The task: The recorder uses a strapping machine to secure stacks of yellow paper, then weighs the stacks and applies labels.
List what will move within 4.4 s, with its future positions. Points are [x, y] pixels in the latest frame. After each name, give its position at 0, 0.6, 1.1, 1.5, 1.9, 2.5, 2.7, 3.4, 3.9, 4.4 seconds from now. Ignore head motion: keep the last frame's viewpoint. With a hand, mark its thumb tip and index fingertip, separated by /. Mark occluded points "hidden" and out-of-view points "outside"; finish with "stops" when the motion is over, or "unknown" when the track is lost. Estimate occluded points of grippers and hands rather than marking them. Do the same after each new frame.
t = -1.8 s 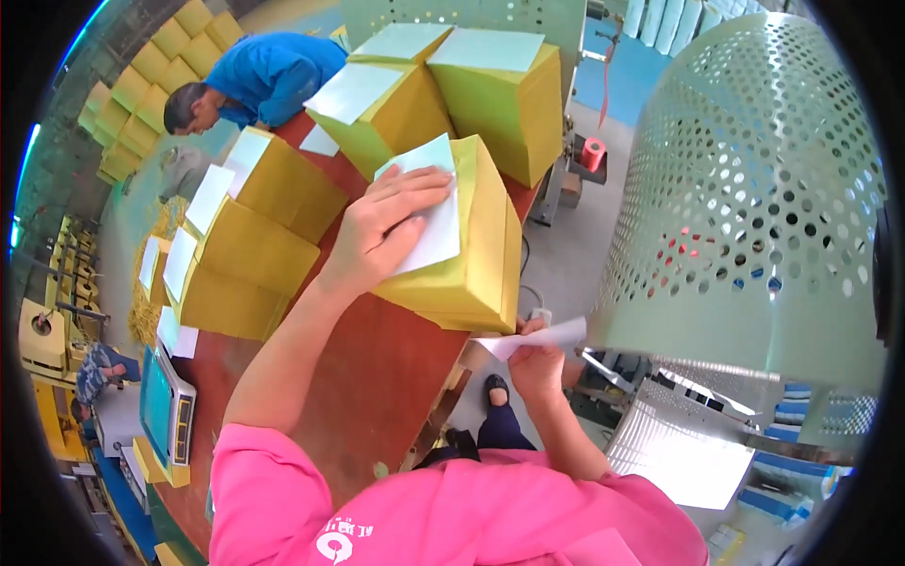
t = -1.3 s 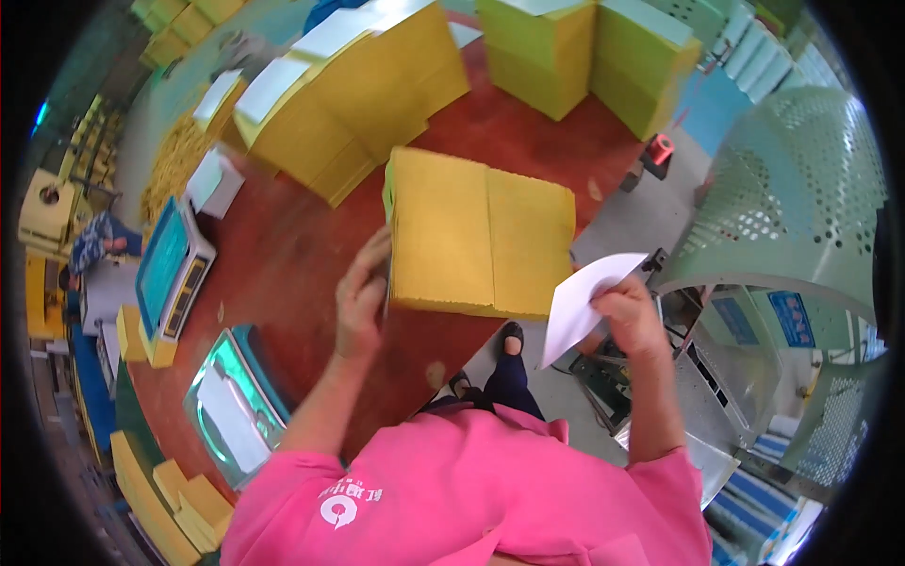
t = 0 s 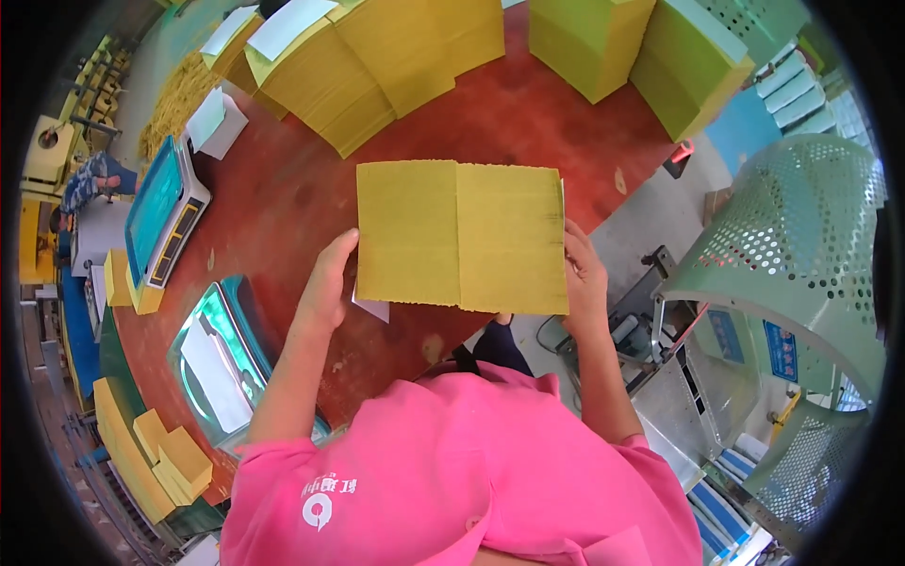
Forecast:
stack of yellow paper: [461, 236] [460, 235] [460, 236] [464, 232] [460, 235] [461, 236] [461, 237] [464, 236] [413, 234] [418, 231]
white paper sheet: [563, 198] hidden hidden hidden [576, 262] hidden hidden hidden hidden hidden
white paper sheet: [371, 306] [369, 306] [367, 309] [361, 280] [363, 294] [360, 218] [355, 223] [366, 211] hidden hidden
left hand: [350, 233]/[375, 233] [358, 253]/[380, 237] [357, 284]/[372, 240] [345, 279]/[371, 245] [362, 253]/[367, 253] [360, 249]/[364, 237] [351, 254]/[359, 241] [375, 196]/[390, 200] [342, 304]/[343, 276] [345, 296]/[347, 268]
right hand: [557, 254]/[551, 229] [574, 237]/[557, 220] [575, 239]/[559, 222] [584, 229]/[564, 214] [573, 235]/[558, 218] [575, 231]/[558, 211] [573, 230]/[556, 210] [557, 234]/[541, 221] [509, 207]/[497, 183] [506, 196]/[489, 170]

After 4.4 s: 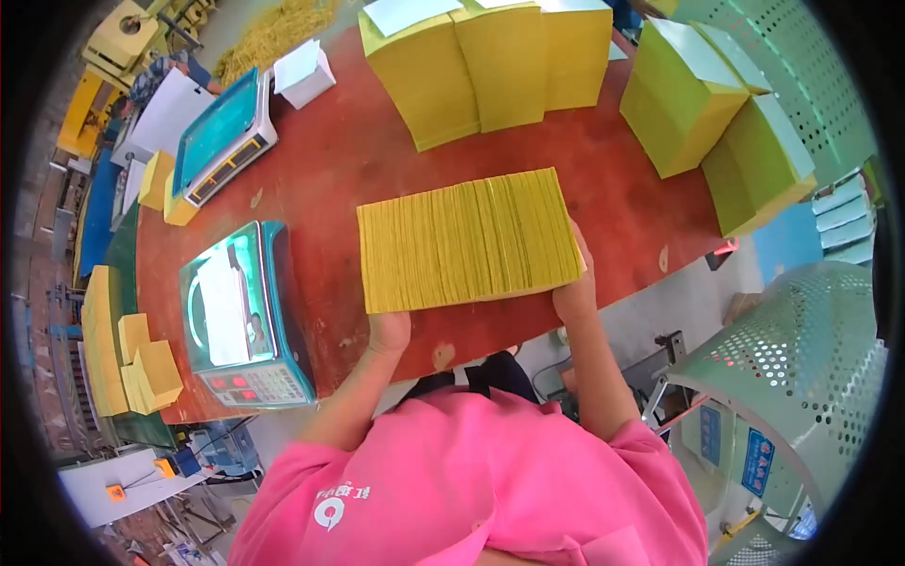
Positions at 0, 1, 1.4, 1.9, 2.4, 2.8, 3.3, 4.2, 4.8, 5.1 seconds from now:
stack of yellow paper: [470, 242] [580, 522] [622, 534] [624, 536] [622, 538] [619, 538] [643, 538] [666, 522] stops
left hand: [380, 277]/[391, 252] [589, 484]/[590, 483] [638, 505]/[630, 505] [636, 508]/[628, 504] [631, 509]/[625, 503] [629, 509]/[626, 506] [656, 510]/[655, 505] [675, 503]/[675, 494] [678, 511]/[675, 496] [681, 516]/[677, 508]
right hand: [561, 237]/[552, 209] [599, 555]/[602, 539] [631, 555]/[627, 544] [635, 560]/[636, 546] [639, 559]/[641, 546] [635, 560]/[634, 545] [654, 558]/[658, 543] [665, 547]/[669, 532] stops

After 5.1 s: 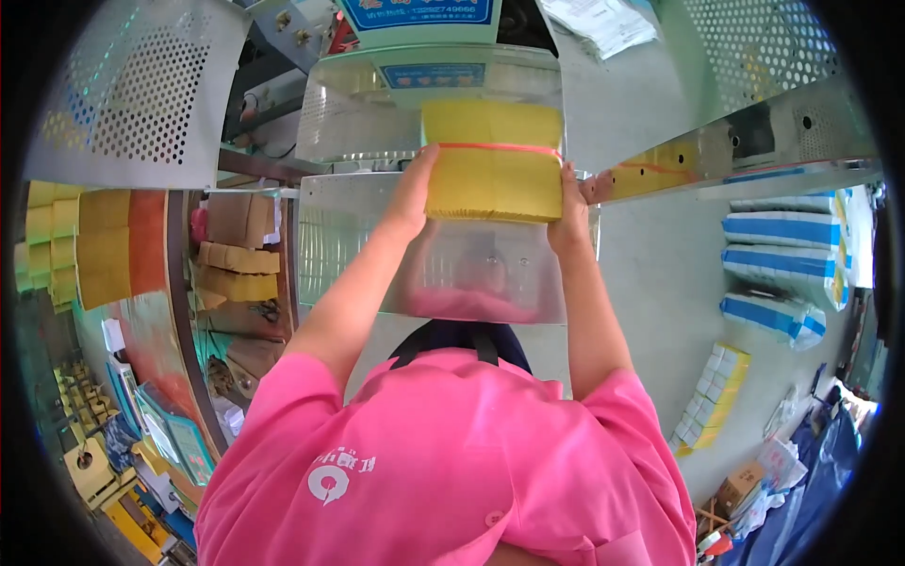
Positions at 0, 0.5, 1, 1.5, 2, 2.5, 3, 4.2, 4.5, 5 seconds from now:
stack of yellow paper: [493, 163] [487, 183] [489, 155] [508, 121] [529, 89] [456, 224] [455, 225] [454, 261] [464, 271] [496, 338]
left hand: [434, 145]/[454, 146] [424, 176]/[447, 172] [437, 110]/[451, 120] [498, 66]/[504, 81] [519, 36]/[522, 52] [388, 216]/[406, 205] [371, 219]/[377, 221] [346, 231]/[372, 207] [386, 232]/[400, 206] [454, 306]/[463, 298]
right hand: [573, 167]/[559, 166] [563, 182]/[558, 172] [568, 169]/[559, 161] [584, 137]/[559, 120] [600, 116]/[580, 100] [544, 231]/[528, 213] [541, 240]/[537, 235] [555, 247]/[544, 217] [552, 240]/[545, 215] [577, 361]/[572, 342]

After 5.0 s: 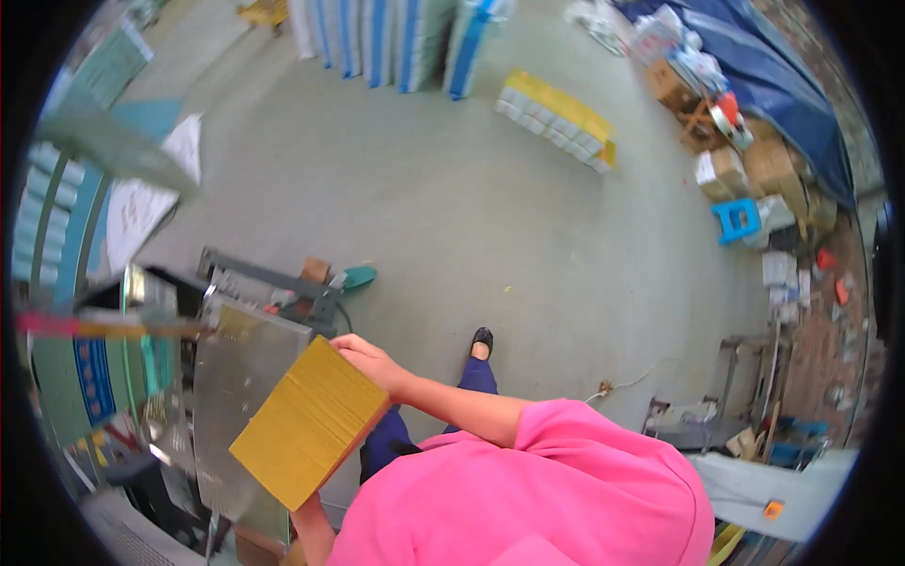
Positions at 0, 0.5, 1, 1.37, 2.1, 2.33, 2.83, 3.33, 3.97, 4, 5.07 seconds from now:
stack of yellow paper: [310, 422] [554, 273] [649, 203] [673, 171] [640, 156] [629, 160] [609, 157] [610, 147] [610, 147] [610, 147] hidden
white paper sheet: hidden hidden hidden hidden [664, 105] [640, 108] [617, 117] [634, 100] hidden hidden hidden
left hand: [288, 442]/[290, 429] [523, 237]/[521, 242] [646, 149]/[637, 160] [659, 129]/[662, 143] [620, 147]/[623, 150] [612, 162]/[614, 162] [595, 161]/[594, 162] [597, 96]/[601, 98] [793, 110]/[787, 93] [801, 125]/[797, 108] unknown
right hand: [342, 352]/[330, 349] [586, 271]/[576, 275] [664, 223]/[652, 220] [688, 187]/[680, 184] [647, 146]/[641, 153] [627, 143]/[624, 152] [606, 138]/[602, 143] [657, 174]/[654, 177] [647, 146]/[647, 149] [647, 144]/[648, 147] [528, 254]/[525, 253]

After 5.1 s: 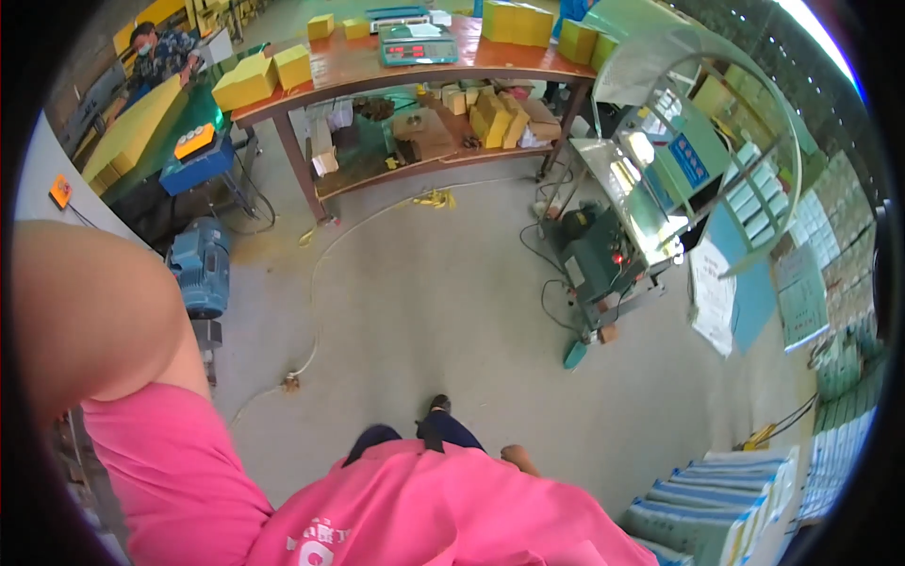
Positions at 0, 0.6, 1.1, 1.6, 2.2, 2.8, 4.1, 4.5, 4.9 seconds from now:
stack of yellow paper: [498, 23] [498, 23] [498, 23] [498, 23] [498, 23] [498, 23] [489, 59] [573, 162] [625, 204]
white paper sheet: [421, 30] [421, 30] [421, 30] [419, 31] [463, 19] [512, 56] [505, 69] [607, 164] [652, 236]
white paper sheet: hidden hidden [499, 4] [499, 4] [499, 4] [499, 4] [495, 32] [557, 135] [599, 172]
left hand: outside outside [445, 1]/outside [438, 41]/[427, 29] [455, 22]/[456, 20] outside [497, 31]/[498, 34] [569, 136]/[573, 139] [615, 167]/[617, 178]
right hand: [499, 450]/[497, 451] [494, 307]/[491, 311] [506, 275]/[507, 278] [489, 110]/[485, 113] [486, 33]/[490, 22] [525, 60]/[523, 58] [514, 74]/[511, 74] [616, 169]/[613, 170] [658, 239]/[653, 237]

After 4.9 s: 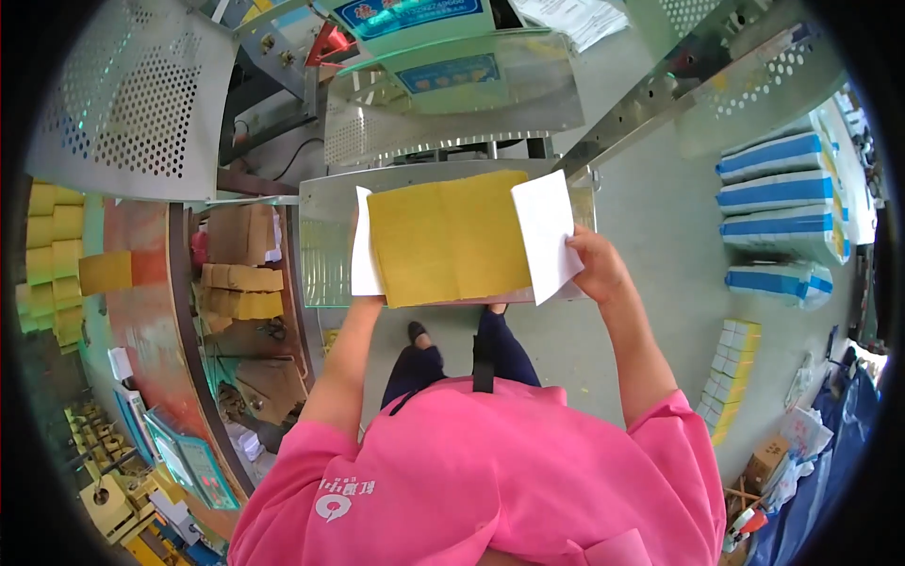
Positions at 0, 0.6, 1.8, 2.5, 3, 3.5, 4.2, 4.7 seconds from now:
stack of yellow paper: [451, 238] [449, 243] [454, 245] [451, 243] [451, 243] [462, 202] [482, 195] [496, 188]
white paper sheet: [363, 246] [351, 252] [362, 261] [355, 259] [356, 260] [353, 218] [395, 207] hidden
left hand: [365, 230]/[385, 218] [339, 243]/[361, 235] [350, 250]/[373, 249] [359, 246]/[379, 247] [364, 248]/[383, 249] [382, 254]/[386, 241] [405, 220]/[414, 201] [412, 223]/[422, 216]
right hand: [566, 242]/[546, 227] [543, 249]/[535, 221] [544, 235]/[535, 228] [547, 228]/[535, 229] [547, 230]/[532, 228] [549, 208]/[538, 193] [511, 204]/[509, 138] [459, 217]/[451, 161]

